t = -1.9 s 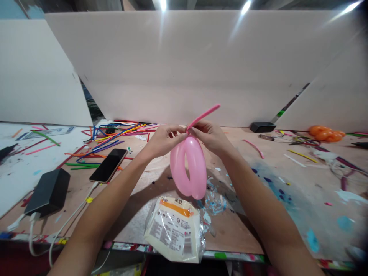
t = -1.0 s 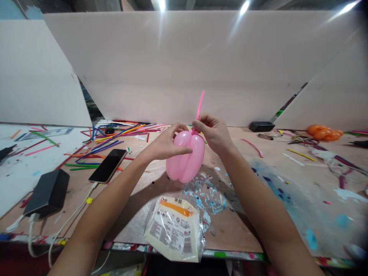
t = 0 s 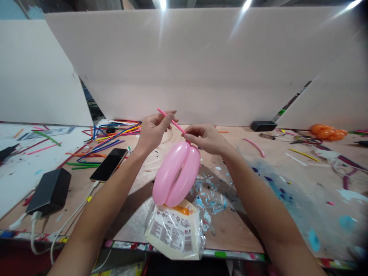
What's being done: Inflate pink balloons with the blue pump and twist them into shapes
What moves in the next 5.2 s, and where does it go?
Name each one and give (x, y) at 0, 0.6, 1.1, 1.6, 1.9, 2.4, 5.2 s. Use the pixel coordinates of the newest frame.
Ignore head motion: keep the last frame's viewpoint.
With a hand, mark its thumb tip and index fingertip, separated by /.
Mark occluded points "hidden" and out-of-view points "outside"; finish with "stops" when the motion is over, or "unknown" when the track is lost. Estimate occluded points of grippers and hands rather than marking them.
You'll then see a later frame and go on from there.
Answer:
pink balloon twisted into loops: (177, 174) (190, 160) (197, 101) (218, 85) (195, 105) (198, 107) hidden
left hand: (174, 112)/(177, 114) (176, 118)/(178, 113) (172, 125)/(180, 116) (189, 115)/(187, 109) (190, 127)/(186, 120) unknown
right hand: (184, 136)/(183, 140) (190, 128)/(189, 129) (219, 110)/(217, 107) (194, 119)/(201, 111) (190, 125)/(193, 123) (192, 126)/(190, 127) unknown

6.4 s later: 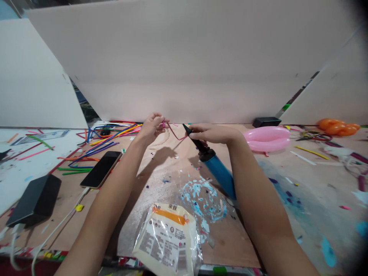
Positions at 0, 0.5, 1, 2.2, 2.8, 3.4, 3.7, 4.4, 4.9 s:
long pink balloon: (174, 135) (175, 136) (176, 135) (190, 149) (179, 133) (177, 104) (185, 107) (186, 119) (185, 126)
blue hand pump: (218, 172) (199, 189) (199, 192) hidden hidden hidden hidden hidden (154, 187)
left hand: (166, 118)/(163, 117) (177, 115)/(175, 109) (181, 118)/(179, 112) (203, 132)/(199, 127) (180, 108)/(171, 109) (183, 111)/(175, 105) (192, 116)/(185, 109) (184, 128)/(184, 124) (177, 135)/(183, 139)
right hand: (189, 137)/(189, 139) (183, 136)/(185, 139) (183, 138)/(181, 139) (203, 156)/(208, 155) (179, 127)/(177, 126) (183, 115)/(184, 114) (191, 114)/(191, 107) (194, 130)/(193, 130) (191, 140)/(194, 145)

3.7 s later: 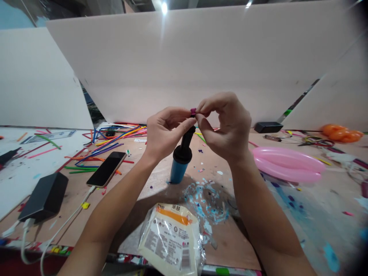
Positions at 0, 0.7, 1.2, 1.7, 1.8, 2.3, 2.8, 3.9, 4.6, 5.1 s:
long pink balloon: (193, 112) (195, 122) (195, 130) (190, 121) (189, 119) (187, 118) (183, 112) (164, 132) stops
blue hand pump: (181, 160) (183, 176) (180, 179) (181, 174) (181, 174) (181, 172) (181, 167) (176, 165) (176, 168) (175, 156)
plastic packet with orange stripe: (171, 238) (171, 238) (171, 238) (171, 238) (171, 238) (171, 238) (171, 238) (169, 260) (256, 252) (256, 252)
left hand: (200, 120)/(192, 113) (193, 131)/(193, 127) (187, 137)/(193, 141) (189, 132)/(186, 128) (188, 132)/(186, 127) (181, 133)/(184, 127) (179, 107)/(187, 123) (160, 135)/(161, 137) (159, 138)/(159, 139) (157, 137)/(158, 138)
right hand: (199, 118)/(199, 112) (202, 133)/(203, 133) (200, 142)/(205, 146) (201, 131)/(199, 130) (201, 131)/(196, 129) (198, 132)/(193, 130) (185, 123)/(186, 119) (155, 249)/(145, 226) (146, 244)/(160, 235) (175, 161)/(175, 153)

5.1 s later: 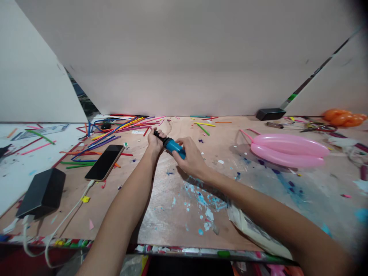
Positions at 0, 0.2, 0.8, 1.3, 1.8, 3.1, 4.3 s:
long pink balloon: (160, 123) (160, 123) (153, 124) (153, 118) (150, 119) (158, 112) (146, 121)
blue hand pump: (174, 147) (175, 152) (164, 175) (172, 157) (173, 160) (175, 153) (168, 165)
black smartphone: (105, 162) (105, 162) (105, 162) (102, 166) (129, 206) (109, 225) (109, 225)
left hand: (154, 128)/(155, 130) (155, 127)/(156, 128) (149, 128)/(147, 132) (126, 140)/(119, 135) (122, 229)/(149, 206) unknown
right hand: (174, 152)/(174, 143) (173, 157)/(174, 143) (160, 172)/(161, 164) (169, 155)/(168, 154) (169, 155)/(168, 155) (171, 152)/(172, 145) (167, 164)/(162, 155)

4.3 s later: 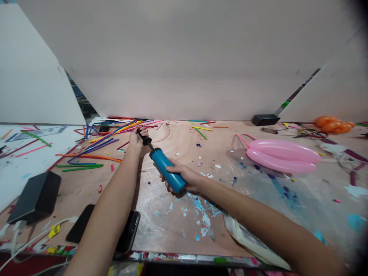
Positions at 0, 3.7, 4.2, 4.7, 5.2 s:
long pink balloon: (145, 125) hidden (152, 115) (146, 116) (137, 112)
blue hand pump: (166, 169) (169, 194) (174, 176) (172, 180) (165, 192)
right hand: (165, 168)/(161, 159) (169, 167)/(156, 183) (174, 157)/(164, 174) (169, 158)/(164, 170) (165, 168)/(162, 176)

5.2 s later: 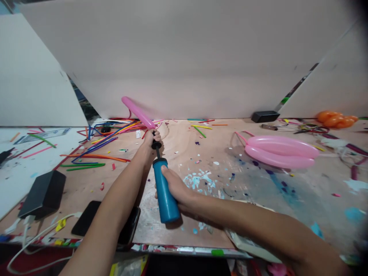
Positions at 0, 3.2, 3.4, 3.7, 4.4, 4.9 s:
long pink balloon: (137, 112) hidden hidden (186, 71) (228, 76) (228, 77)
blue hand pump: (164, 188) (195, 142) (199, 129) (193, 120) stops
right hand: (164, 165)/(161, 173) (199, 130)/(194, 132) (204, 129)/(201, 127) (185, 136)/(182, 139) (188, 134)/(185, 139) (188, 135)/(185, 139)

